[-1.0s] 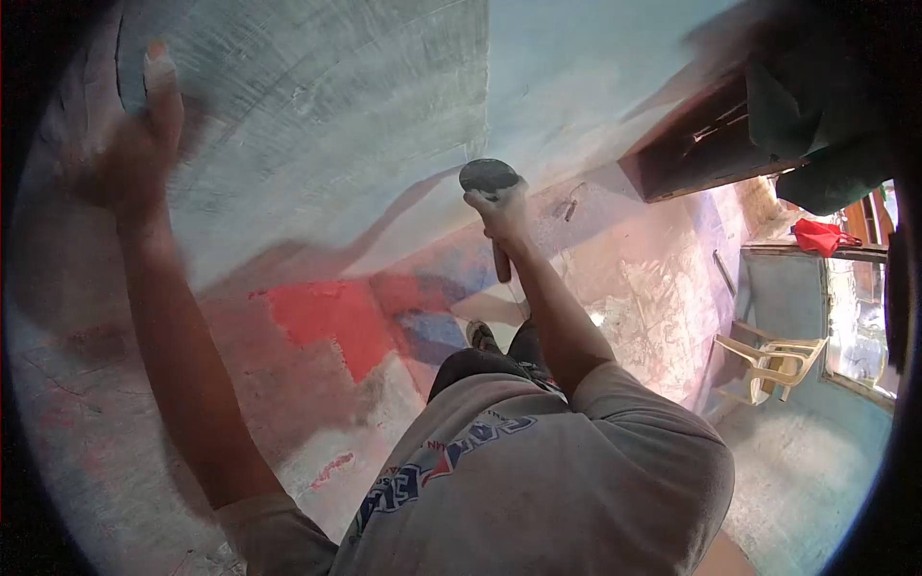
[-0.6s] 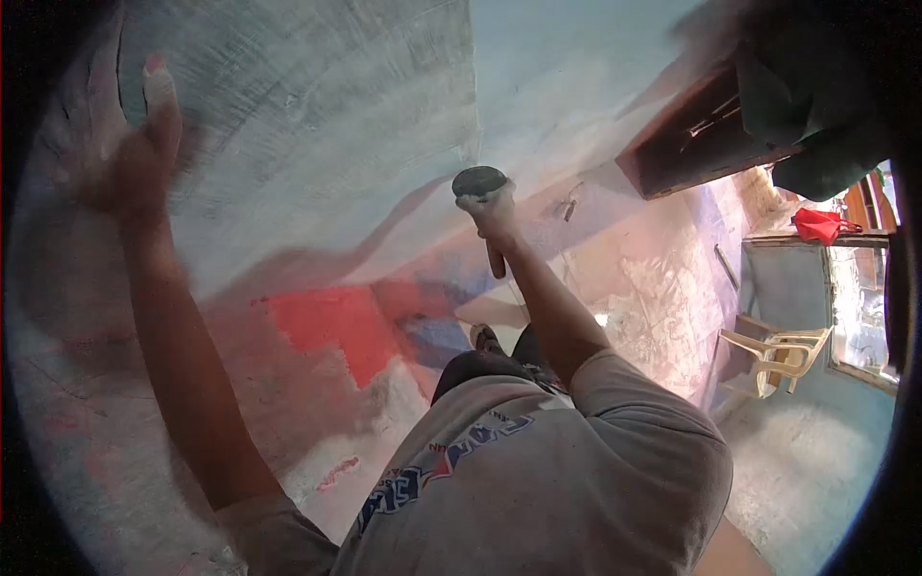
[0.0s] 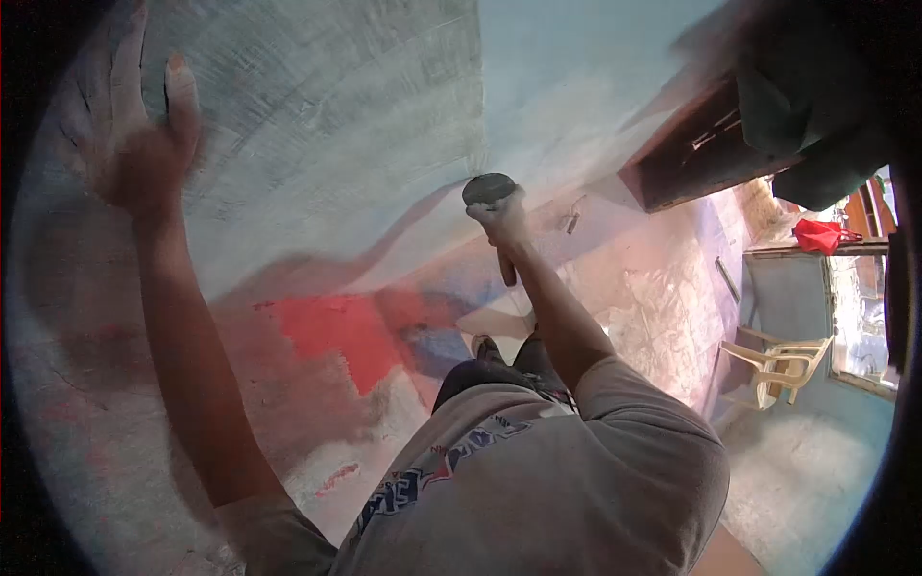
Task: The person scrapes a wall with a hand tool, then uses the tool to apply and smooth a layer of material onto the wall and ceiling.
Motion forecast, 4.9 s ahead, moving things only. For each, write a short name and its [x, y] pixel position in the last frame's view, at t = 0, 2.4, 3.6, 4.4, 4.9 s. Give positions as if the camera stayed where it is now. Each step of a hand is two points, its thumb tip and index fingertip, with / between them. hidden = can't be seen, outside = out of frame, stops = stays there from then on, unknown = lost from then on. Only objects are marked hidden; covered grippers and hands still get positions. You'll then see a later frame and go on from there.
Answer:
right hand: [475, 202]/[489, 183] [461, 206]/[466, 198] [463, 208]/[476, 199] [457, 210]/[463, 205] [466, 212]/[478, 210]

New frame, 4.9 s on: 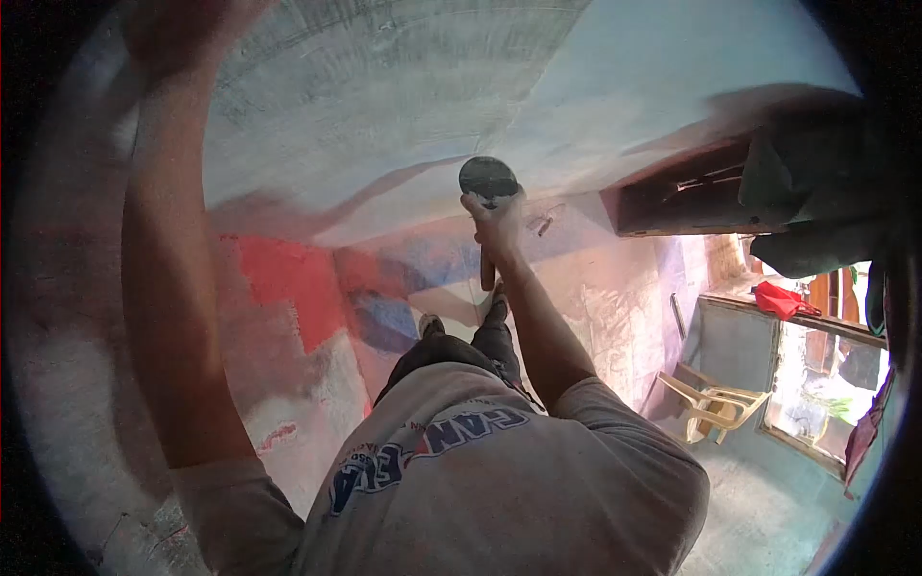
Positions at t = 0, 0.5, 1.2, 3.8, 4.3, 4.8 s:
right hand: [474, 189]/[484, 190] [468, 178]/[471, 177] [473, 180]/[475, 179] unknown

